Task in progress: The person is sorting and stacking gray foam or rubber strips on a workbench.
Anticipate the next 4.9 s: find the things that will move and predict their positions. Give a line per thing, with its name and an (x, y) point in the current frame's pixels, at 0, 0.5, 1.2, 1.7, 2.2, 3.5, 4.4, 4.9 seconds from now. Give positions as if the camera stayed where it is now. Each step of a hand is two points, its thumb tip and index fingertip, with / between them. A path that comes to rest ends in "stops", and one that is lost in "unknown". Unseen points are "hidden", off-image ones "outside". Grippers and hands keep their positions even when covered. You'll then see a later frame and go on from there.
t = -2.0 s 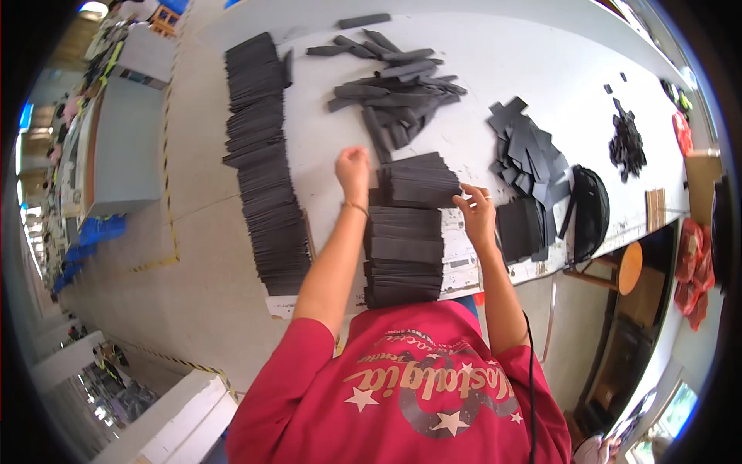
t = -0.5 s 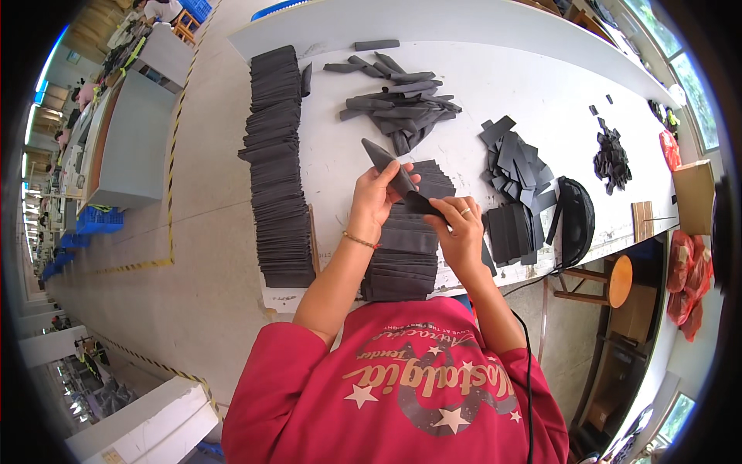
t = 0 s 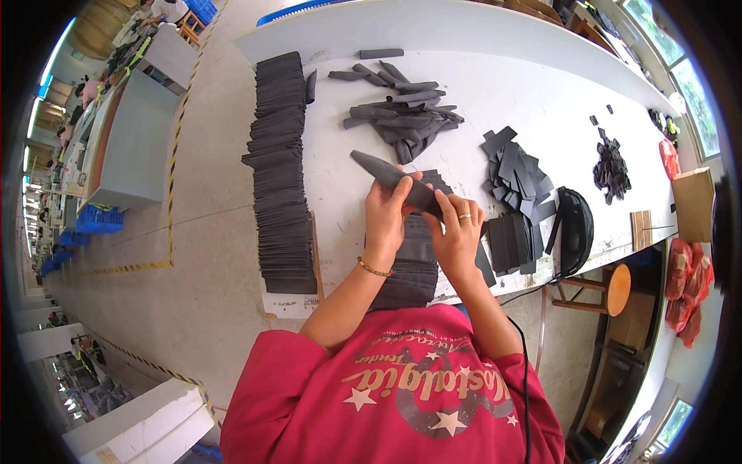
gray fabric sleeve: (390, 177) (366, 179) (389, 188) (384, 189) (384, 191) (384, 197) (393, 199) (413, 213)
flat black insert strip: (434, 205) (419, 211) hidden hidden hidden hidden hidden hidden
left hand: (408, 180)/(407, 171) (401, 179)/(419, 181) (391, 176)/(408, 170) (389, 178)/(407, 172) (390, 180)/(407, 175) (355, 163)/(372, 159) (359, 165)/(375, 160) (380, 185)/(392, 184)
right hand: (431, 215)/(439, 192) (425, 227)/(433, 209) (426, 223)/(431, 218) (422, 219)/(426, 215) (420, 218)/(423, 213) (417, 228)/(422, 223) (427, 206)/(425, 211) (433, 225)/(441, 230)

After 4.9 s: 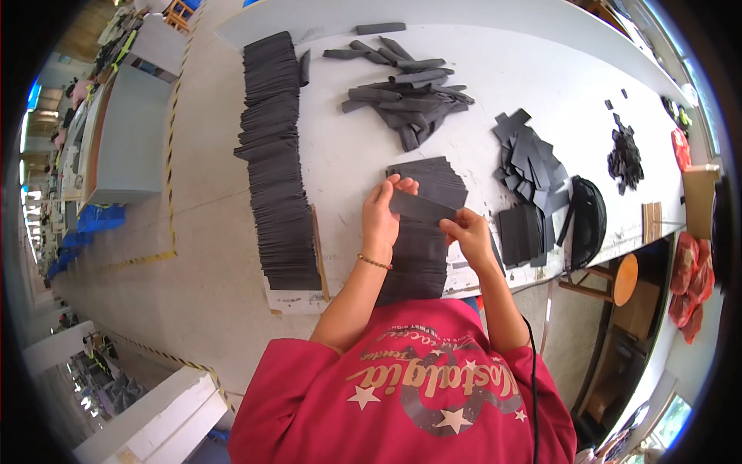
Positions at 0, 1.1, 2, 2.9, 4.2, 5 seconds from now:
gray fabric sleeve: (422, 209) (435, 197) (435, 197) (435, 197) hidden hidden
gray fabric sleeve: (357, 103) (357, 103) (332, 98) (363, 171) (386, 183) (381, 180)
flat black insert strip: hidden (486, 247) (489, 247) (423, 220) (433, 199) (435, 194)
left hand: (386, 179)/(398, 177) (327, 117)/(322, 110) (328, 107)/(325, 113) (359, 167)/(363, 168) (393, 173)/(393, 172) (394, 172)/(389, 171)
right hand: (443, 222)/(452, 227) (485, 263)/(490, 255) (478, 251)/(493, 249) (422, 236)/(426, 207) (440, 209)/(440, 192) (441, 206)/(442, 193)

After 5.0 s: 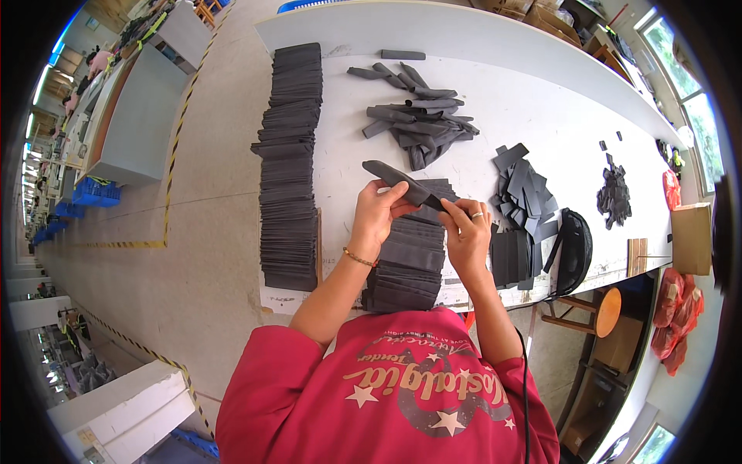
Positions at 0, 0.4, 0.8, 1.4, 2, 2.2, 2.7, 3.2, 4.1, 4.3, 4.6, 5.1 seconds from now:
gray fabric sleeve: (398, 181) (399, 185) (388, 190) (379, 188) (399, 191) (397, 193) (388, 195) (398, 199) (398, 199) (396, 211) (409, 211) (429, 219)
flat black insert strip: (438, 204) (451, 215) (429, 223) (428, 215) hidden hidden hidden hidden hidden hidden hidden hidden
left hand: (403, 181)/(397, 181) (414, 191)/(404, 184) (410, 185)/(424, 186) (409, 187)/(426, 186) (406, 177)/(424, 176) (403, 181)/(420, 179) (370, 159)/(382, 160) (389, 172)/(405, 168) (380, 169)/(398, 161) (368, 177)/(382, 168) (381, 189)/(389, 187) (379, 184)/(384, 183)
right hand: (443, 216)/(445, 203) (437, 217)/(441, 197) (428, 232)/(435, 219) (433, 227)/(438, 221) (437, 227)/(440, 223) (435, 227)/(438, 225) (432, 235)/(436, 233) (430, 235)/(435, 234) (432, 210)/(430, 213) (425, 226)/(429, 224) (441, 230)/(446, 223) (456, 226)/(456, 228)

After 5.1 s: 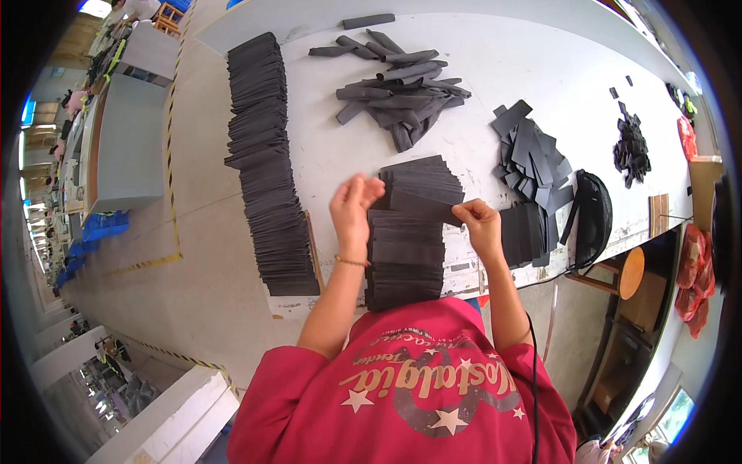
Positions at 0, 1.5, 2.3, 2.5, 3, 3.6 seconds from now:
gray fabric sleeve: (351, 113) (378, 170) (394, 189) (391, 191) (378, 191) (387, 196)
flat black insert strip: hidden (449, 236) (459, 229) (457, 229) (429, 228) hidden
left hand: (358, 180)/(365, 176) (378, 167)/(380, 168) (404, 184)/(408, 181) (412, 192)/(411, 180) (412, 189)/(425, 186) (392, 176)/(414, 168)
right hand: (454, 211)/(455, 212) (443, 251)/(458, 240) (444, 226)/(446, 218) (433, 226)/(443, 209) (425, 235)/(433, 221) (436, 229)/(440, 222)

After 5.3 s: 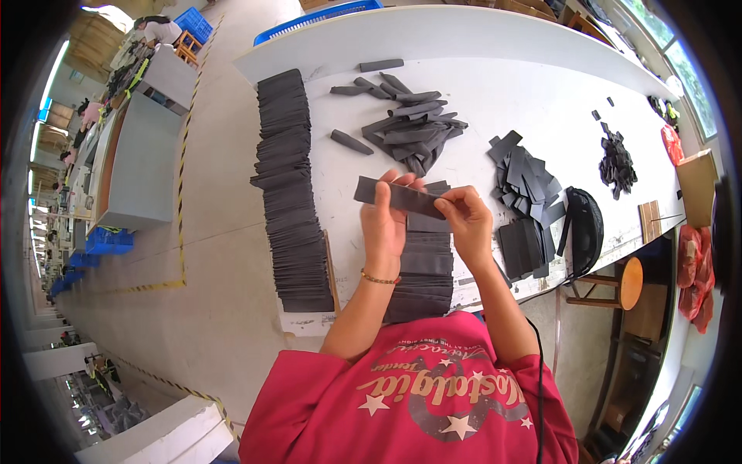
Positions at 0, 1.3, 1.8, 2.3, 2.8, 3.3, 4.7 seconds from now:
gray fabric sleeve: (401, 198) (393, 203) (399, 212) (435, 224) (435, 224) (435, 224) hidden
gray fabric sleeve: (351, 142) (351, 142) (351, 142) (351, 142) (354, 126) (375, 188) (401, 196)
flat black insert strip: hidden hidden hidden hidden (484, 266) (487, 252) (449, 224)
left hand: (382, 182)/(402, 172) (369, 185)/(384, 184) (372, 190)/(385, 184) (332, 159)/(335, 164) (349, 139)/(346, 139) (372, 188)/(374, 186) (431, 202)/(438, 187)
right hand: (438, 202)/(443, 199) (425, 219)/(432, 225) (435, 208)/(430, 214) (467, 234)/(474, 228) (484, 280)/(487, 275) (486, 258)/(498, 252) (436, 232)/(450, 204)

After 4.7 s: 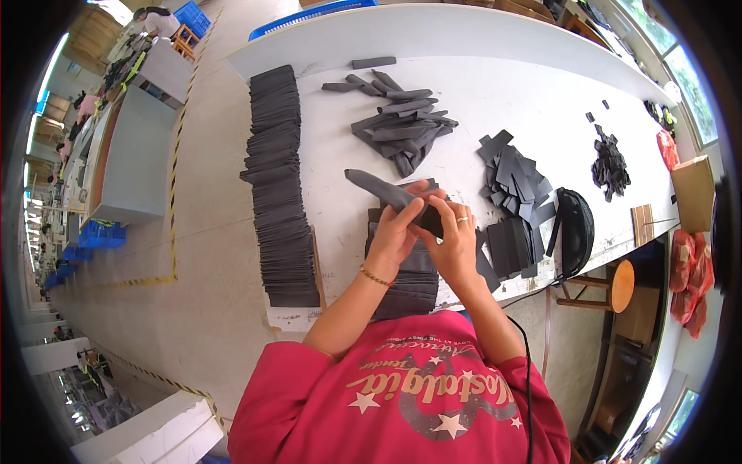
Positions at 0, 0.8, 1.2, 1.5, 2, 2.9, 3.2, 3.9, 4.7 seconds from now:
gray fabric sleeve: (386, 191) (390, 202) (397, 195) (392, 197) (391, 196) (402, 200) (403, 201) (415, 211) (429, 220)
left hand: (417, 198)/(424, 184) (418, 200)/(433, 200) (413, 184)/(431, 180) (408, 187)/(426, 182) (410, 185)/(426, 178) (372, 186)/(381, 181) (367, 177)/(380, 173) (376, 182)/(387, 180) (394, 197)/(402, 193)
right hand: (422, 229)/(436, 201) (429, 236)/(438, 223) (443, 226)/(446, 220) (436, 225)/(439, 220) (435, 225)/(438, 216) (445, 207)/(450, 208) (443, 201)/(446, 204) (442, 204)/(440, 211) (455, 218)/(453, 226)

